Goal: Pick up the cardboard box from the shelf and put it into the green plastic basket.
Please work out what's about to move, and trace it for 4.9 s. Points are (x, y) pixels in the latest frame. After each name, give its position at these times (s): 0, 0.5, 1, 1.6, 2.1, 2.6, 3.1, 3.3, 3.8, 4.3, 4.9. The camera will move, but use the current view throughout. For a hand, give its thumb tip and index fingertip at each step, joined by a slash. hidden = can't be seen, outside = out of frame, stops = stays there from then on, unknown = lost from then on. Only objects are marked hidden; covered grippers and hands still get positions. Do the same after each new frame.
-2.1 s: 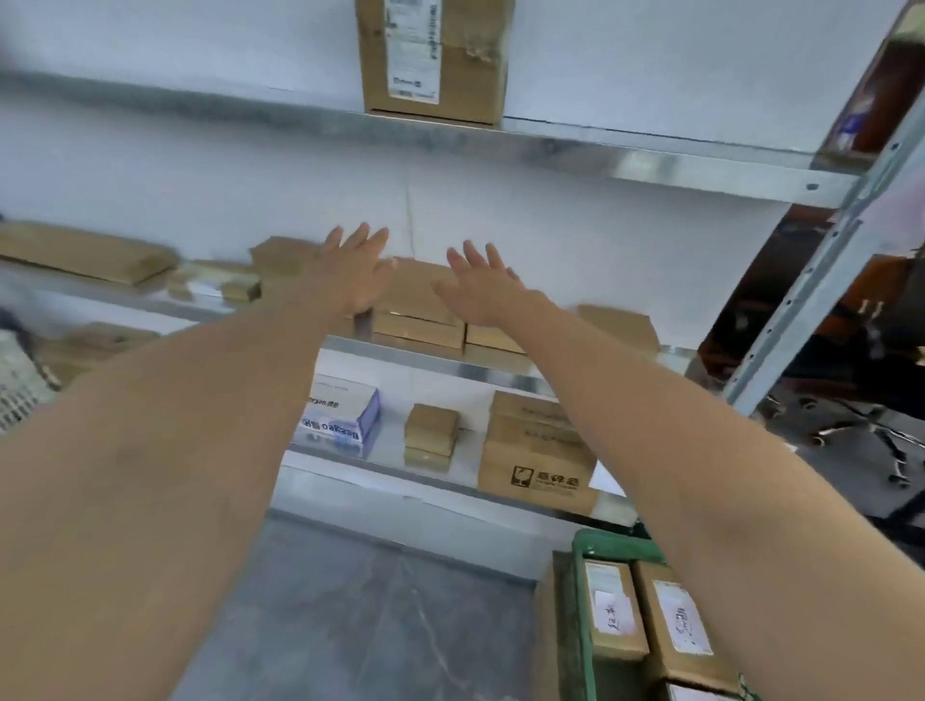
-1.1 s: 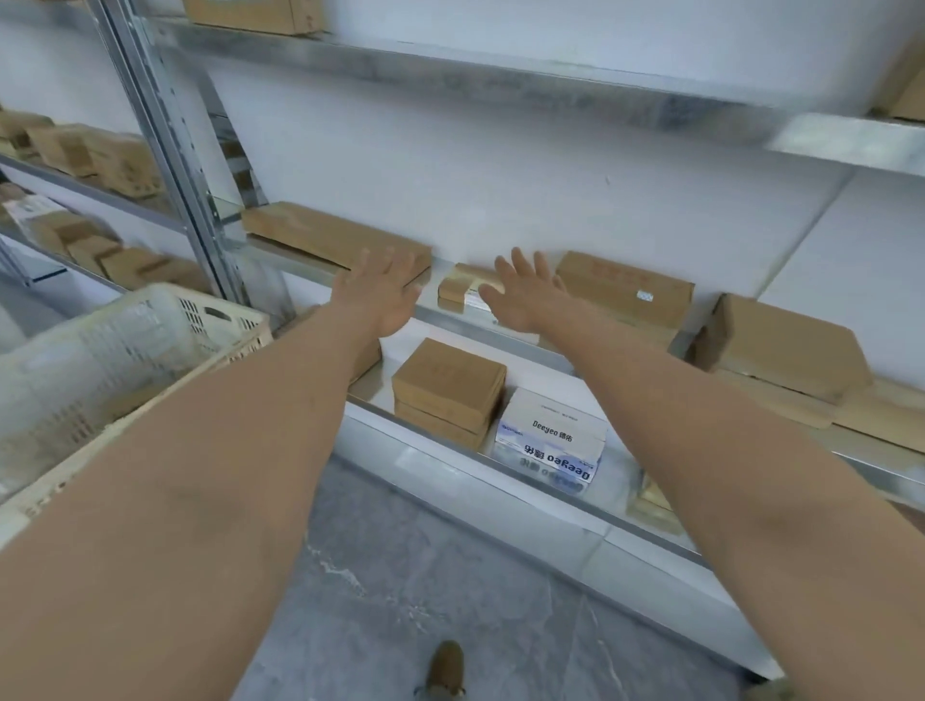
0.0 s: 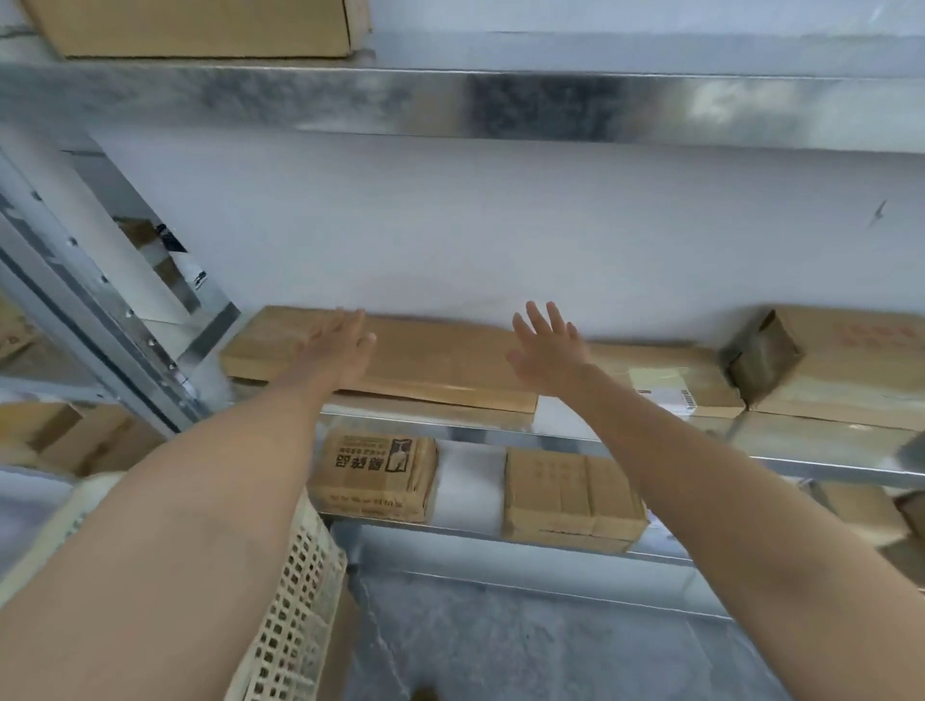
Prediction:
long flat cardboard box: (387, 357) (387, 357) (389, 365) (389, 327) (387, 341) (396, 349) (394, 362) (394, 362) (380, 358) stops
left hand: (370, 331)/(359, 305) (298, 349)/(242, 330) (269, 379)/(232, 352) (260, 330)/(236, 326) (213, 283)/(226, 322) (240, 339)/(235, 343) (248, 360)/(246, 365) (247, 360)/(230, 358) (415, 317)/(410, 313) (550, 341)/(555, 314) (651, 363)/(634, 330)
right hand: (513, 346)/(518, 312) (523, 379)/(542, 368) (532, 381)/(541, 377) (546, 347)/(553, 338) (552, 311)/(548, 336) (556, 371)/(545, 366) (542, 391)/(538, 379) (542, 390)/(535, 379) (535, 341)/(549, 318) (633, 356)/(658, 331) (720, 373)/(732, 348)

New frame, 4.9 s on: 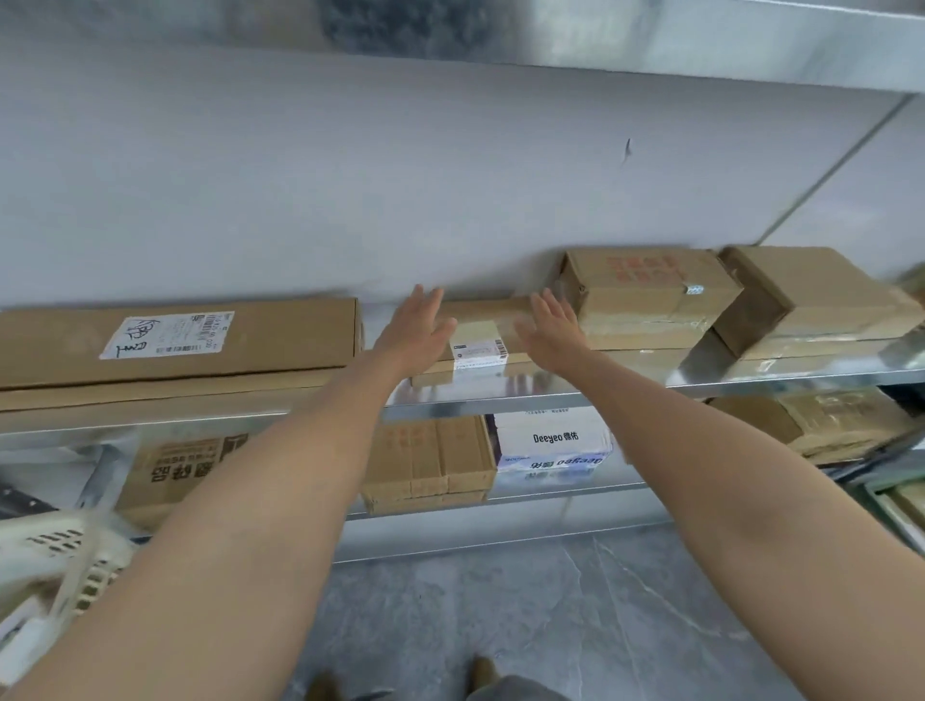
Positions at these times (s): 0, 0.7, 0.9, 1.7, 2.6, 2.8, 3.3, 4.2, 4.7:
cardboard box with red print and yellow-edged label: (646, 296) (646, 296) (646, 296) (646, 296) (646, 296) (646, 296) (637, 298) (641, 314) (621, 321)
left hand: (451, 317)/(437, 285) (438, 355)/(417, 337) (426, 340)/(408, 318) (485, 270)/(480, 244) (619, 278)/(594, 248) (637, 292)/(609, 262) (622, 281)/(604, 274) (587, 331)/(600, 324) (600, 314)/(579, 315)
right hand: (521, 319)/(534, 293) (522, 339)/(530, 330) (529, 325)/(534, 314) (536, 283)/(530, 277) (735, 273)/(732, 249) (730, 276)/(718, 254) (735, 273)/(727, 261) (747, 298)/(730, 304) (705, 315)/(694, 300)

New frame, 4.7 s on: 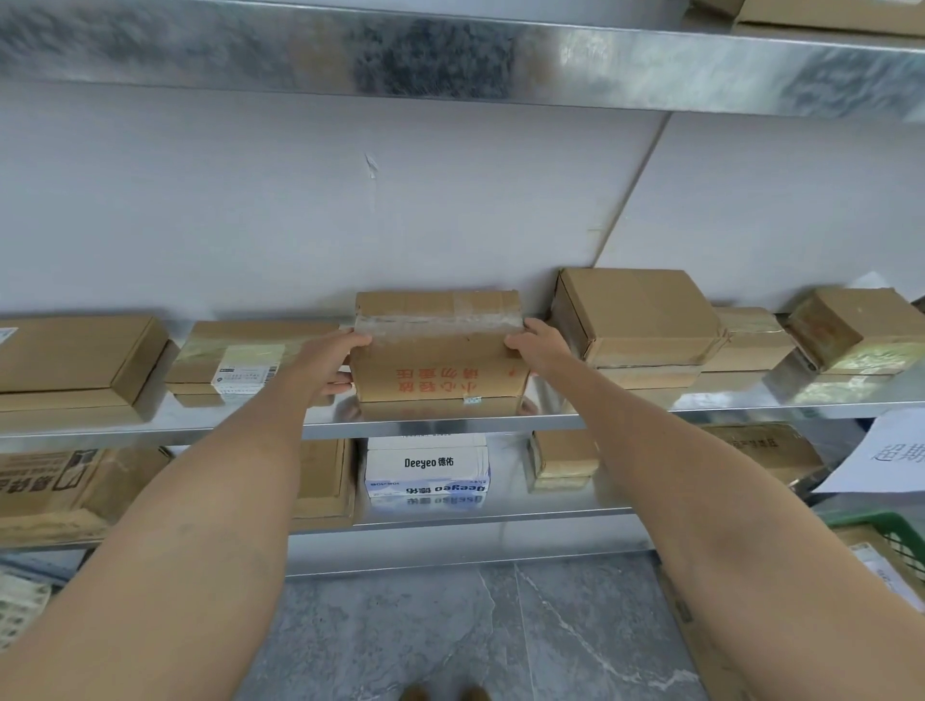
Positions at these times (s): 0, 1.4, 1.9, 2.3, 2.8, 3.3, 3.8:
cardboard box with red print and yellow-edged label: (438, 345) (446, 342) (453, 383) (557, 468) outside outside outside
left hand: (373, 340)/(367, 339) (362, 310)/(379, 330) (355, 350)/(376, 357) (438, 415)/(476, 428) (775, 504)/(825, 537) outside outside
right hand: (507, 342)/(514, 324) (533, 315)/(520, 342) (569, 378)/(555, 380) (712, 496)/(641, 476) outside outside outside

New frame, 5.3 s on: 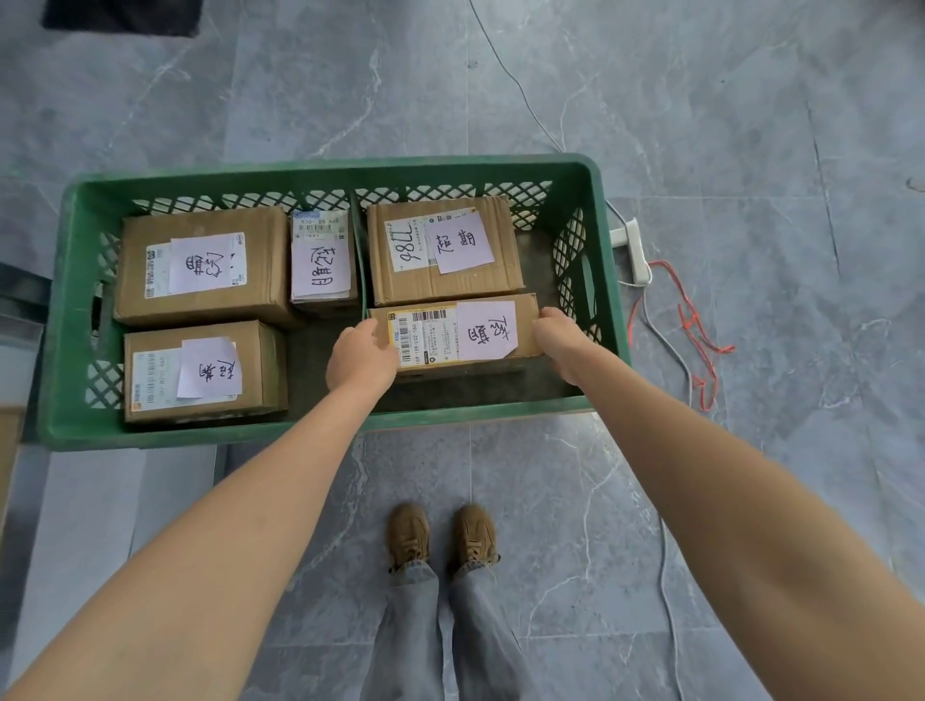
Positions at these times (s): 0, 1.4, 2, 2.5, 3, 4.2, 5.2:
cardboard box with red print and yellow-edged label: (454, 334) (420, 341) stops

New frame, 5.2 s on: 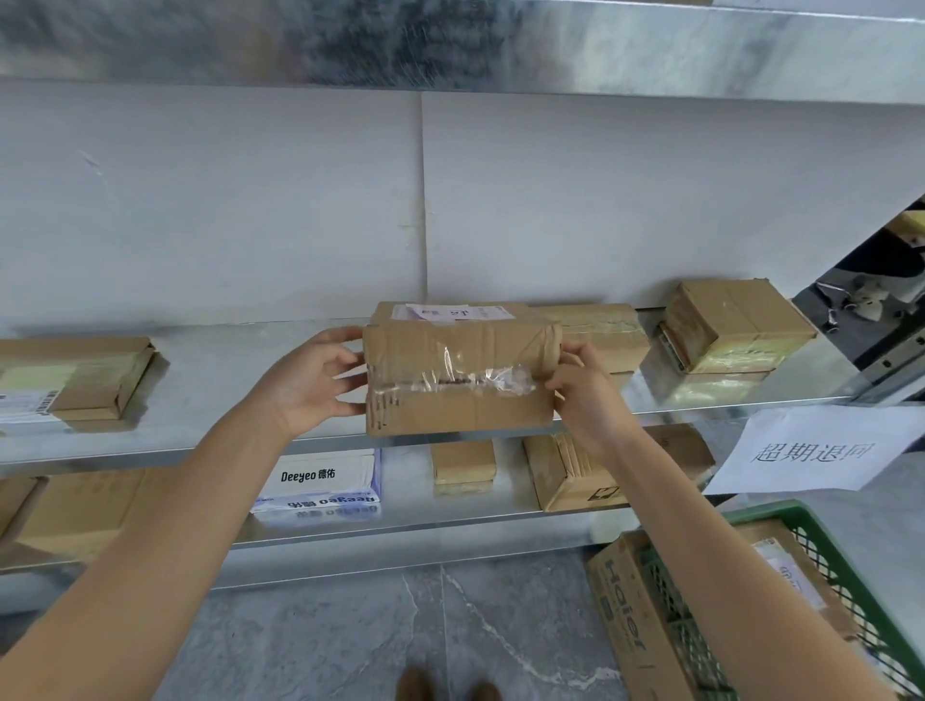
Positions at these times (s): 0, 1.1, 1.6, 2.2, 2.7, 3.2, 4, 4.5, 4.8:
wide cardboard box with pink note: (461, 371) (482, 411) (635, 525) outside (905, 623) (838, 590) (831, 570) (821, 568) (821, 568)
left hand: (361, 366)/(373, 336) (353, 374)/(394, 384) (524, 437)/(561, 462) (838, 562)/(890, 633) (851, 510)/(876, 556) (800, 506)/(812, 536) (820, 500)/(817, 522) (895, 571)/(880, 538) outside
right hand: (551, 385)/(546, 352) (585, 409)/(567, 373) (773, 579)/(740, 529) outside outside outside/(906, 638) (909, 638)/(888, 623) outside outside

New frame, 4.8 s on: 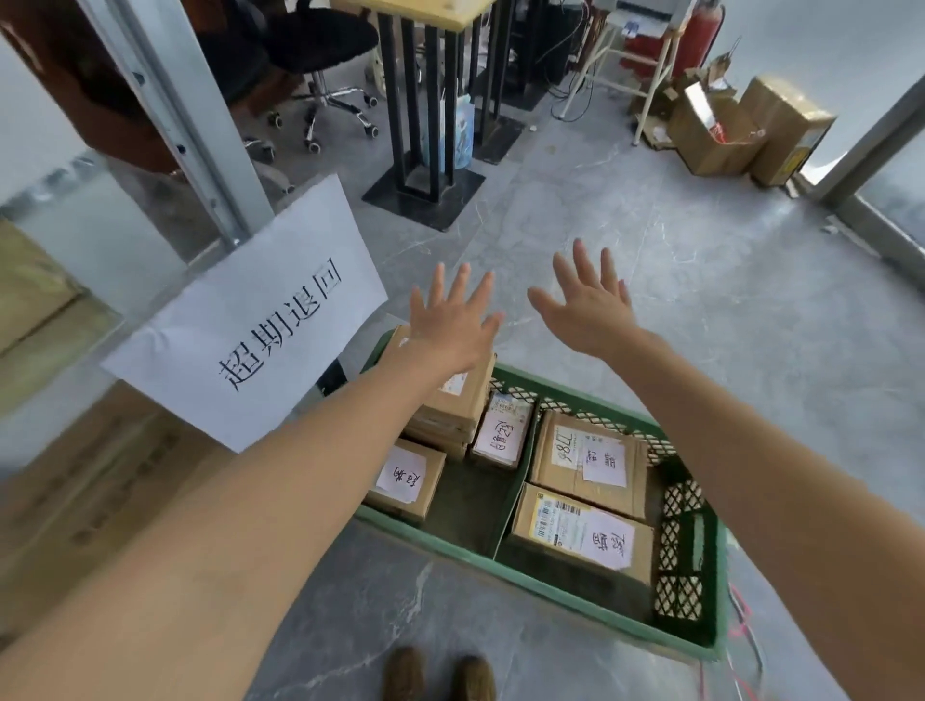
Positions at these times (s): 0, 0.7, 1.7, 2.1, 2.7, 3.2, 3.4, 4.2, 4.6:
left hand: (497, 306)/(486, 264) (284, 269)/(270, 215) outside outside outside unknown
right hand: (533, 286)/(555, 249) (331, 265)/(349, 203) outside outside outside outside outside outside outside

